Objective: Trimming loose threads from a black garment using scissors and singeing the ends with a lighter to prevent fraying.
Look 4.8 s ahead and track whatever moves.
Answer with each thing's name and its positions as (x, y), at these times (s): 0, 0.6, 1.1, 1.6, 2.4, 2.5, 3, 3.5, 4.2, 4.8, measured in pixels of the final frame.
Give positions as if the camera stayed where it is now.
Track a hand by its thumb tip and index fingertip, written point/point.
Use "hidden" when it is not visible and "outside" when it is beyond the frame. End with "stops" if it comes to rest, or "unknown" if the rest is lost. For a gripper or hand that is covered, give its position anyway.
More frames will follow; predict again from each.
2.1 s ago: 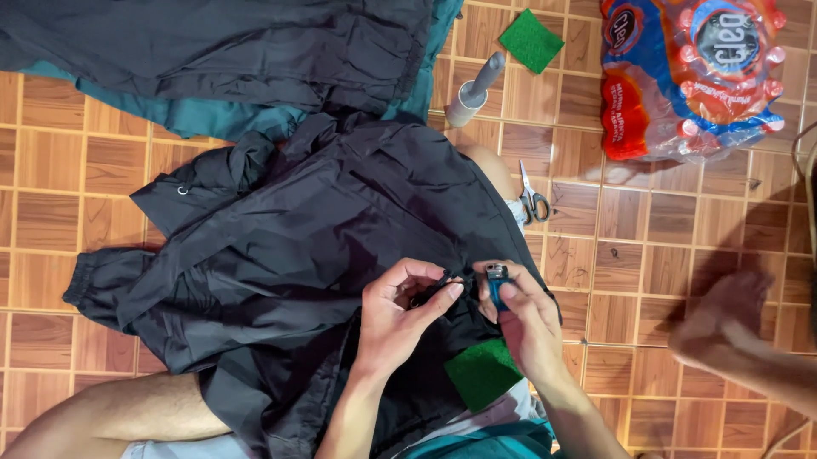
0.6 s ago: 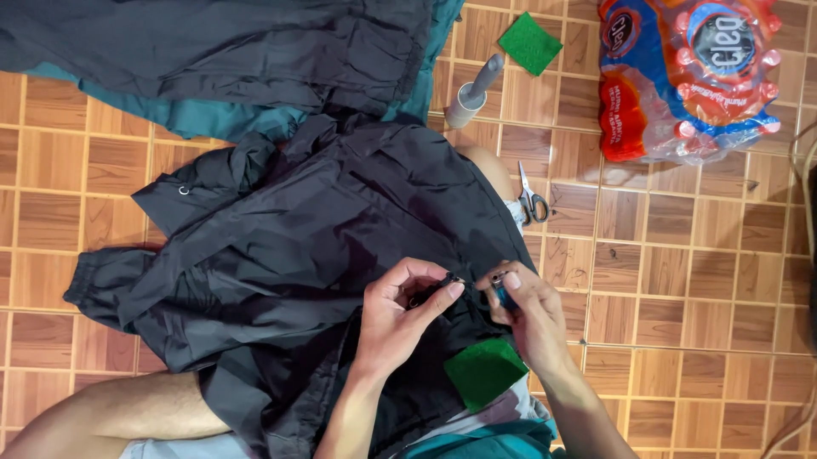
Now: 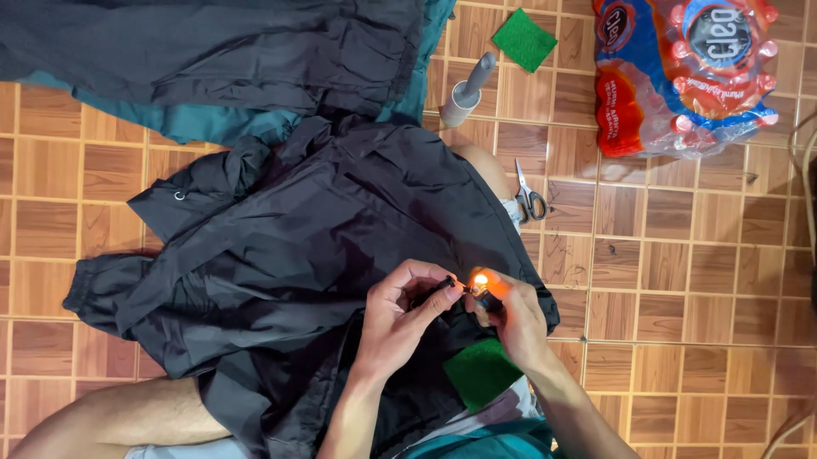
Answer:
blue lighter: (486, 298) (485, 300) (485, 299) (499, 276) (479, 282) (473, 284) (514, 266) (491, 302) (484, 297) (494, 264)
right hand: (496, 275)/(469, 279) (490, 278)/(467, 292) (489, 275)/(466, 294) (507, 283)/(512, 258) (472, 303)/(485, 278) (470, 304)/(482, 278) (512, 279)/(522, 236) (493, 275)/(470, 302) (491, 274)/(467, 299) (498, 281)/(503, 259)

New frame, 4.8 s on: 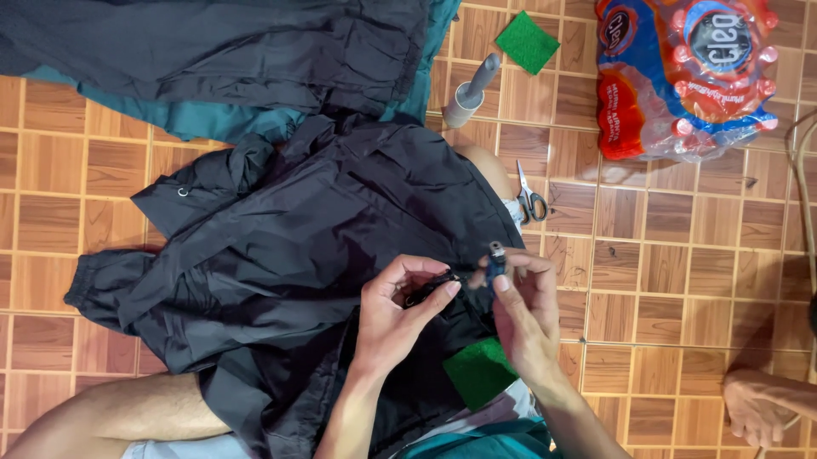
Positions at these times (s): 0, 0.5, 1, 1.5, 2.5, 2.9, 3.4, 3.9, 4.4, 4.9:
blue lighter: (497, 265) (470, 280) (503, 261) (505, 283) (590, 274) (588, 266) (485, 290) (514, 273) (557, 265) (571, 260)
right hand: (500, 283)/(505, 261) (474, 296)/(481, 272) (510, 275)/(521, 243) (480, 279)/(475, 269) (559, 263)/(569, 250) (580, 255)/(581, 244) (492, 307)/(471, 258) (519, 287)/(513, 234) (561, 269)/(560, 232) (573, 267)/(577, 227)

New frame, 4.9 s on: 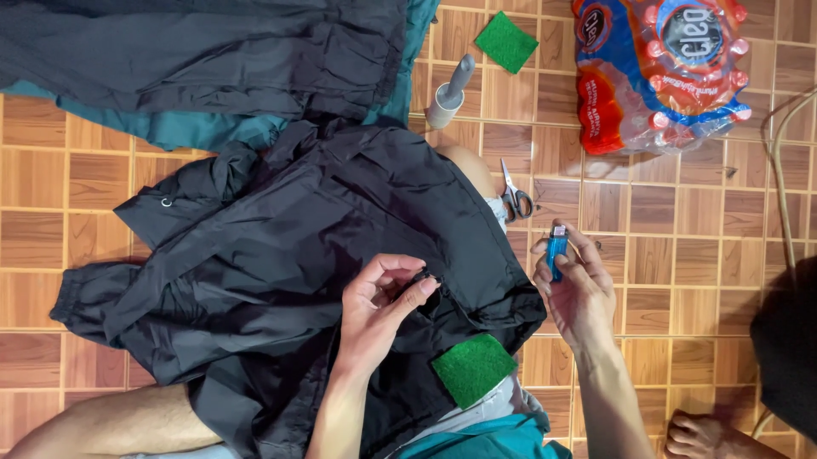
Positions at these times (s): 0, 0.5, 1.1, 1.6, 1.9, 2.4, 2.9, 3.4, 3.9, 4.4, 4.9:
blue lighter: (557, 252) (557, 252) (574, 250) (492, 297) (478, 299) (469, 296) (473, 298) (479, 266) (464, 273) (472, 267) (476, 297)
right hand: (559, 260)/(561, 220) (556, 260)/(562, 222) (554, 255)/(571, 230) (503, 288)/(474, 300) (484, 282)/(461, 306) (472, 273)/(451, 303) (476, 270)/(450, 300) (480, 285)/(487, 257) (462, 295)/(472, 268) (469, 289)/(480, 259) (477, 274)/(454, 295)

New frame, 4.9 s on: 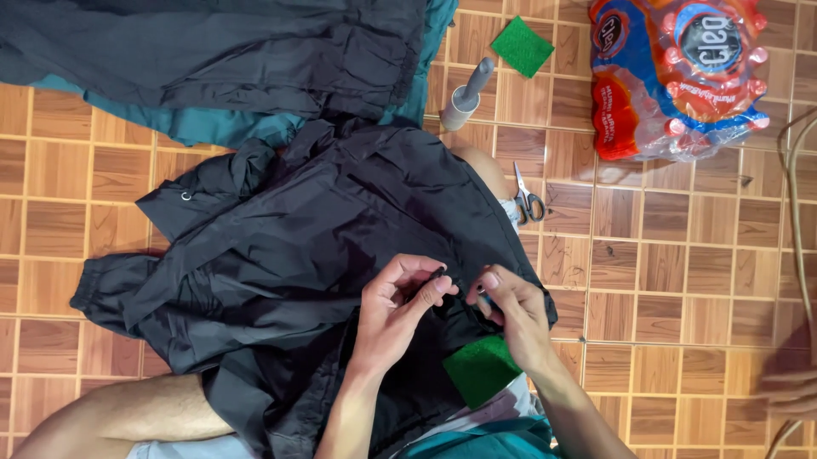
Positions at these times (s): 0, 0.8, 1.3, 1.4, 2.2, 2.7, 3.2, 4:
blue lighter: (489, 300) (477, 299) (490, 294) (486, 297) (480, 298) (476, 295) (484, 279) (458, 278)
right hand: (491, 277)/(467, 298) (483, 273)/(460, 301) (494, 266)/(466, 296) (488, 268)/(465, 300) (484, 271)/(464, 305) (481, 267)/(458, 297) (504, 269)/(496, 257) (462, 299)/(469, 273)

